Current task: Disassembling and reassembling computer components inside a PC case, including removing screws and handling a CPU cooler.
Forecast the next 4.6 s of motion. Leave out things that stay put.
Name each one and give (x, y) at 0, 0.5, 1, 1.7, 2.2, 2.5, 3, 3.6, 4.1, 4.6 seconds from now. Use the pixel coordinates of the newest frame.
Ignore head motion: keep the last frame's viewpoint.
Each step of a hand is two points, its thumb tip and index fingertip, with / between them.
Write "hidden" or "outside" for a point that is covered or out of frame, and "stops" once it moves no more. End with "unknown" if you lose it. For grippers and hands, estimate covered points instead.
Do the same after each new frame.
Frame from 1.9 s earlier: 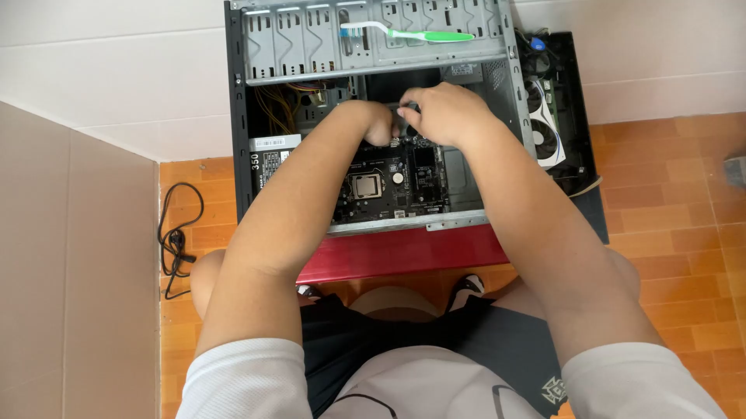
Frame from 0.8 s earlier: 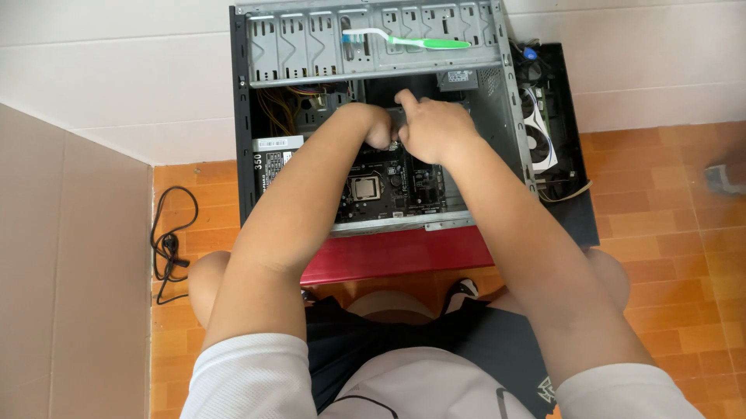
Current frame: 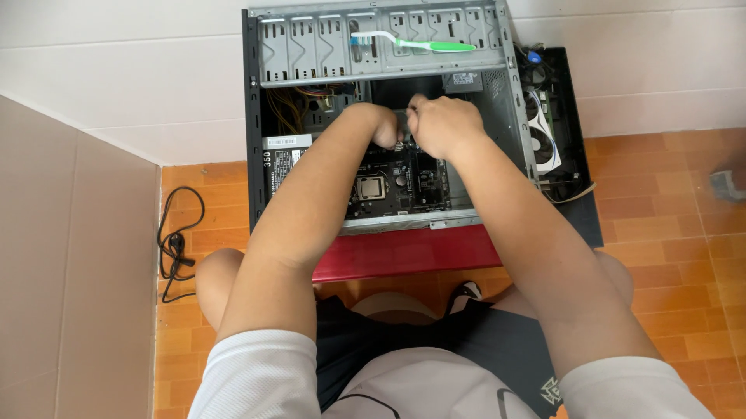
left hand: (392, 148)/(387, 139) (393, 149)/(386, 140) (392, 150)/(386, 142) (389, 147)/(387, 143) (387, 145)/(386, 143) (388, 144)/(386, 140) (387, 145)/(387, 143) (386, 144)/(387, 142) (386, 123)/(387, 124) (211, 214)/(218, 202)
right hand: (411, 111)/(417, 109) (413, 113)/(420, 111) (411, 116)/(418, 106) (411, 115)/(416, 112) (418, 114)/(421, 109) (413, 125)/(411, 123) (412, 133)/(415, 129) (410, 123)/(412, 126) stops

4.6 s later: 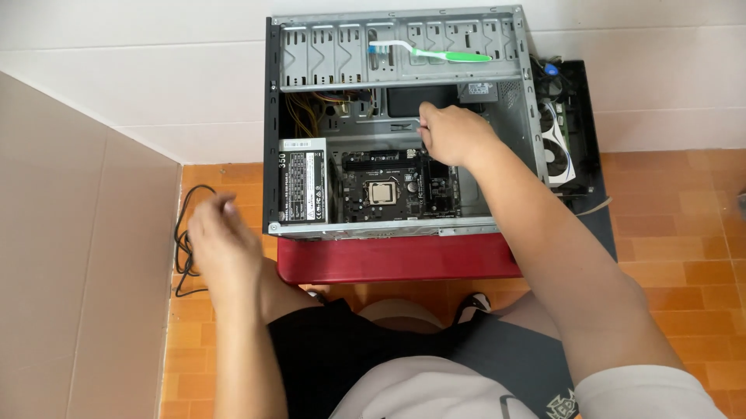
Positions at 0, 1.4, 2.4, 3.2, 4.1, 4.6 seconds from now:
black-handled screwdriver: hidden hidden hidden (443, 126) (613, 198) (557, 230)
left hand: (224, 208)/(231, 197) (258, 261)/(250, 257) (260, 262)/(249, 255) (257, 248)/(251, 245) (266, 239)/(262, 238) (261, 238)/(258, 236)
right hand: (426, 131)/(428, 132) (427, 131)/(429, 135) (425, 126)/(431, 128) (455, 121)/(447, 119) (625, 213)/(597, 192) (530, 249)/(544, 243)

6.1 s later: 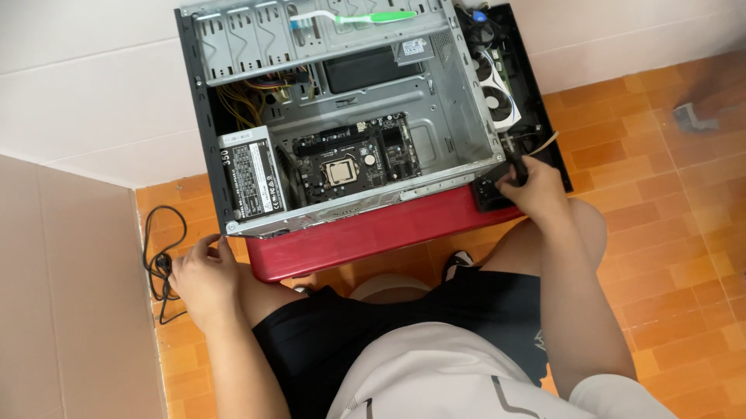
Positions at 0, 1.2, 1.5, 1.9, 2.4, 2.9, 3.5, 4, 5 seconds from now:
black-handled screwdriver: (518, 165) (500, 177) (526, 159) (610, 96) (405, 37) (352, 3) (368, 7) (356, 12) (343, 42)
left hand: (223, 242)/(218, 241) (214, 238)/(213, 238) (209, 239)/(209, 238) (179, 230)/(175, 224) (336, 109)/(335, 87) (332, 54)/(332, 41) (334, 53)/(333, 45) (309, 38)/(313, 36) (293, 29)/(298, 26)
right hand: (499, 187)/(510, 183) (485, 201)/(494, 195) (504, 179)/(520, 174) (562, 120)/(592, 123) (387, 77)/(405, 70) (336, 48)/(355, 33) (340, 47)/(362, 33) (344, 12)/(352, 39) (330, 49)/(333, 37)

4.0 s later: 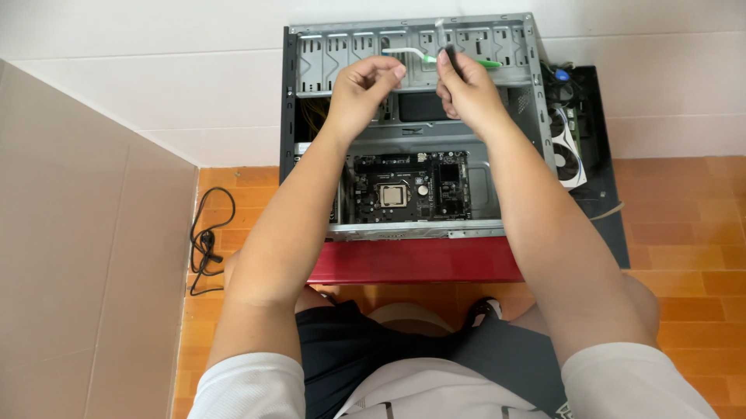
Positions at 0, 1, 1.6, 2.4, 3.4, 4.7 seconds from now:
black-handled screwdriver: (450, 56) (431, 81) (432, 80) (426, 107) (428, 98) (362, 92)
left hand: (401, 71)/(405, 70) (389, 61)/(393, 59) (390, 63)/(392, 61) (404, 78)/(407, 73) (419, 132)/(420, 111) (370, 88)/(351, 100)
right hand: (439, 55)/(440, 79) (418, 85)/(423, 74) (419, 84)/(421, 72) (420, 82)/(412, 98) (465, 48)/(446, 88) (387, 128)/(385, 130)

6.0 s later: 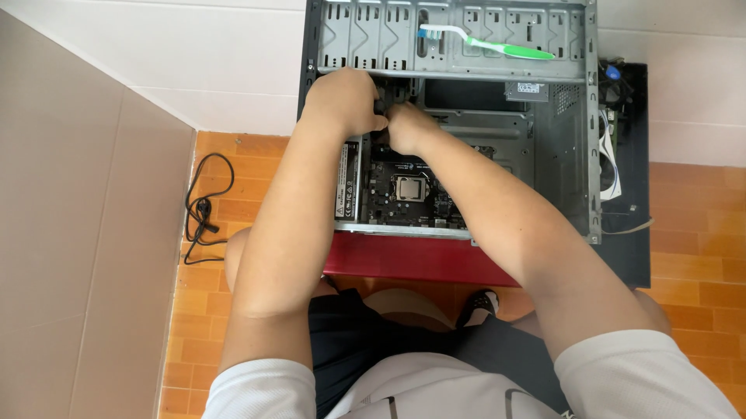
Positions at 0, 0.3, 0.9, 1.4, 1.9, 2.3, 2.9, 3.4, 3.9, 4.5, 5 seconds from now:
left hand: (378, 121)/(366, 119) (380, 126)/(365, 122) (379, 127)/(361, 125) (379, 128)/(362, 127) (377, 130)/(379, 111) (375, 129)/(372, 128) (375, 138)/(393, 98) (379, 137)/(387, 107) (400, 137)/(370, 123) (368, 125)/(381, 123) (378, 128)/(372, 118)
right hand: (397, 137)/(390, 135) (398, 138)/(392, 138) (395, 136)/(385, 143) (406, 137)/(383, 142) (392, 143)/(400, 143) (378, 118)/(390, 140) (377, 110)/(384, 139) (378, 108)/(385, 137) (379, 114)/(391, 142) (381, 108)/(383, 139) (370, 110)/(387, 140)

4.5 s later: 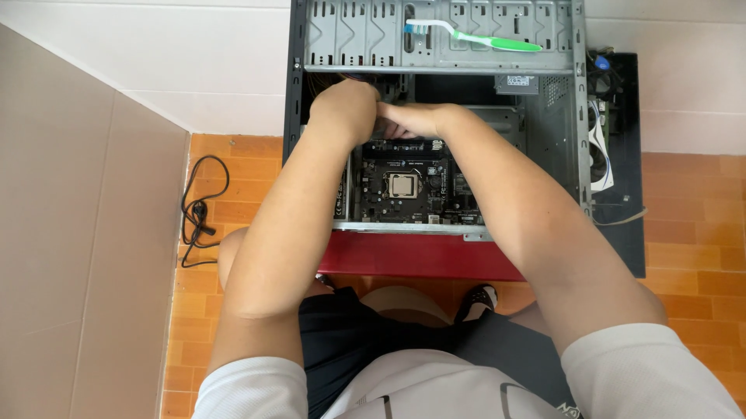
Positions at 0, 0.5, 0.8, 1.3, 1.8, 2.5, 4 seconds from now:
left hand: (357, 121)/(370, 119) (366, 124)/(361, 114) (358, 122)/(363, 114) (365, 117)/(360, 123) (361, 117)/(359, 122) (361, 114)/(360, 117) (358, 105)/(360, 112)
right hand: (369, 104)/(373, 135) (358, 107)/(378, 137) (361, 104)/(380, 137) (354, 109)/(374, 136) (357, 108)/(376, 134) (353, 110)/(374, 137) (361, 101)/(380, 138)

